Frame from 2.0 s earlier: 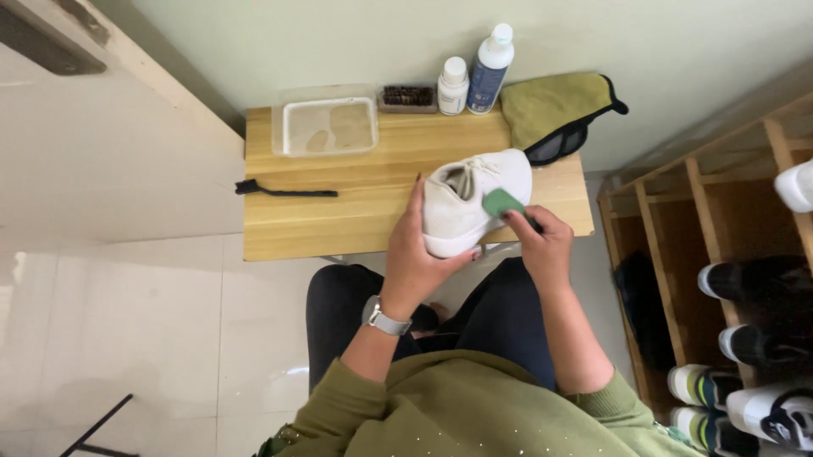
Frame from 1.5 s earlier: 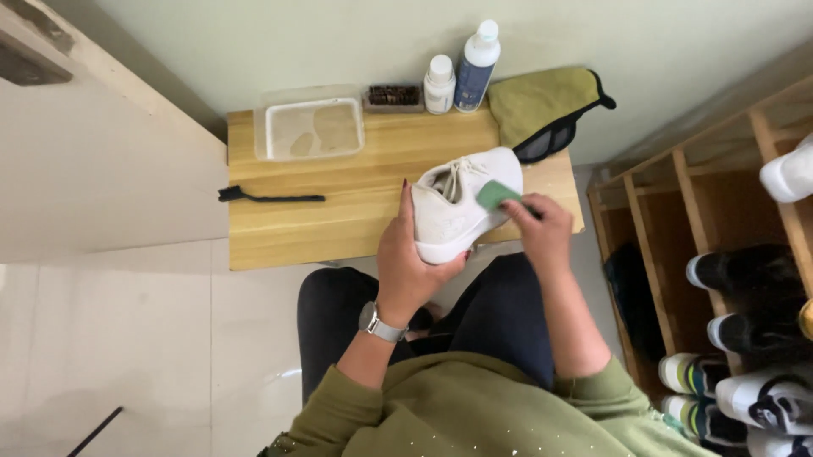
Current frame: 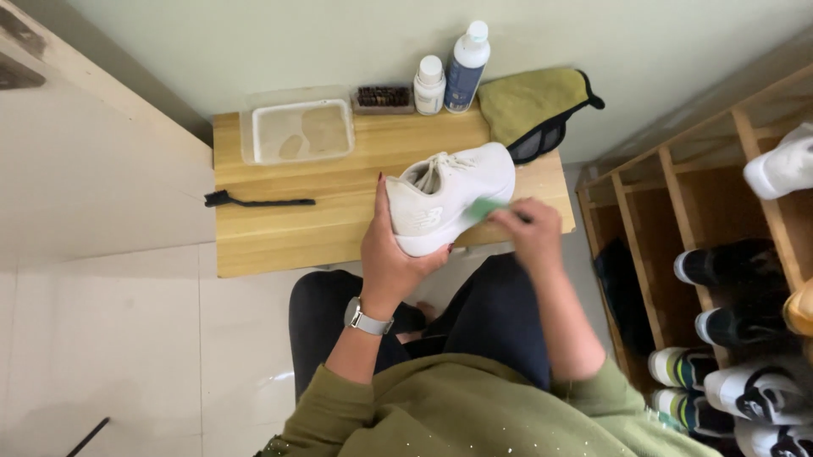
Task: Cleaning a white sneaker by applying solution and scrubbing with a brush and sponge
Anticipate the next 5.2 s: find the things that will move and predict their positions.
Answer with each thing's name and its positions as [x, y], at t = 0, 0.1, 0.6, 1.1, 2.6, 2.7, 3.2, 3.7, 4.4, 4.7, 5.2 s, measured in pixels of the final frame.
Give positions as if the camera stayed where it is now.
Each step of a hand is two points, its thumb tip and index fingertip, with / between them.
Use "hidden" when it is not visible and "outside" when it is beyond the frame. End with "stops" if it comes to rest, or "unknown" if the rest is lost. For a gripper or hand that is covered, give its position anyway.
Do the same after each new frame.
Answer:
white sneaker: [448, 198] [446, 197] [431, 200] [435, 205] [460, 205] [462, 206] [469, 211] [465, 208] [460, 201] [462, 201] [450, 198]
green scrub brush: [492, 211] [460, 239] [503, 188] [524, 190] [509, 204] [486, 229] [478, 245] [482, 236] [479, 247] [498, 224] [490, 217]
left hand: [451, 249]/[379, 173] [445, 252]/[375, 174] [429, 252]/[354, 189] [422, 264]/[360, 190] [465, 257]/[399, 186] [471, 254]/[406, 183] [478, 257]/[432, 188] [473, 251]/[431, 187] [480, 245]/[420, 181] [471, 244]/[421, 183] [455, 250]/[391, 184]
right hand: [489, 217]/[504, 218] [456, 243]/[472, 235] [501, 200]/[516, 207] [523, 191]/[532, 200] [509, 208]/[520, 215] [479, 234]/[498, 234] [471, 251]/[499, 243] [477, 237]/[505, 237] [470, 251]/[488, 247] [491, 223]/[509, 230] [486, 218]/[501, 226]

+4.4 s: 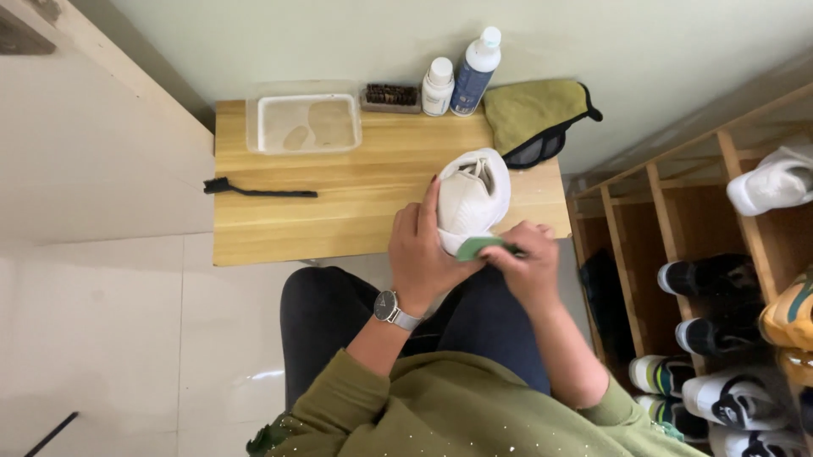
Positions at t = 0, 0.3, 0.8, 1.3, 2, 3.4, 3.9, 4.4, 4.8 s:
white sneaker: [473, 201] [473, 201] [461, 199] [462, 203] [457, 199] [462, 218] [452, 219] [444, 212] [444, 213]
green scrub brush: [484, 249] [502, 227] [493, 221] [483, 236] [525, 199] [516, 235] [545, 210] [591, 207] [526, 236]
left hand: [489, 245]/[435, 179] [479, 244]/[435, 181] [463, 249]/[404, 182] [460, 253]/[402, 191] [459, 247]/[396, 190] [441, 275]/[401, 203] [417, 277]/[395, 212] [408, 261]/[395, 213] [408, 268]/[390, 210]
right hand: [475, 252]/[492, 249] [496, 226]/[513, 234] [489, 222]/[503, 230] [477, 238]/[497, 242] [521, 202]/[529, 213] [511, 236]/[530, 239] [541, 210]/[563, 217] [590, 205]/[598, 221] [524, 235]/[547, 238]

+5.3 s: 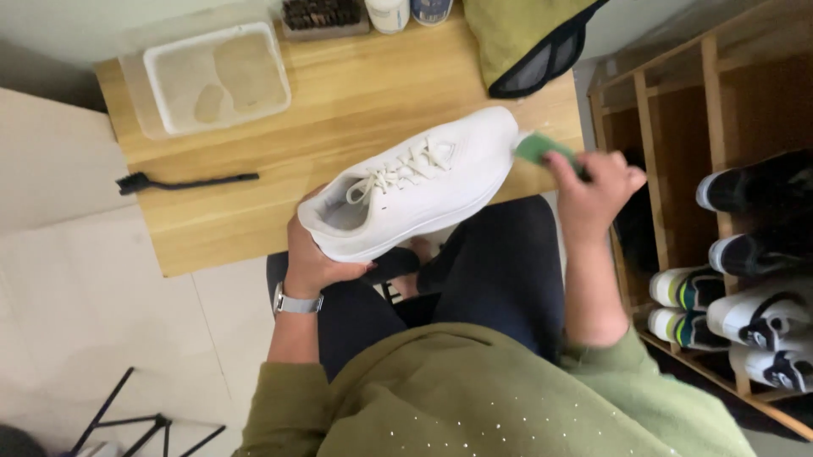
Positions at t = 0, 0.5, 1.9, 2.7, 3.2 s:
green scrub brush: [545, 152] [530, 155] [546, 147] [461, 212] [485, 190]
right hand: [543, 155]/[573, 167] [532, 151]/[561, 161] [549, 143]/[574, 150] [457, 218]/[487, 205] [488, 196]/[510, 193]

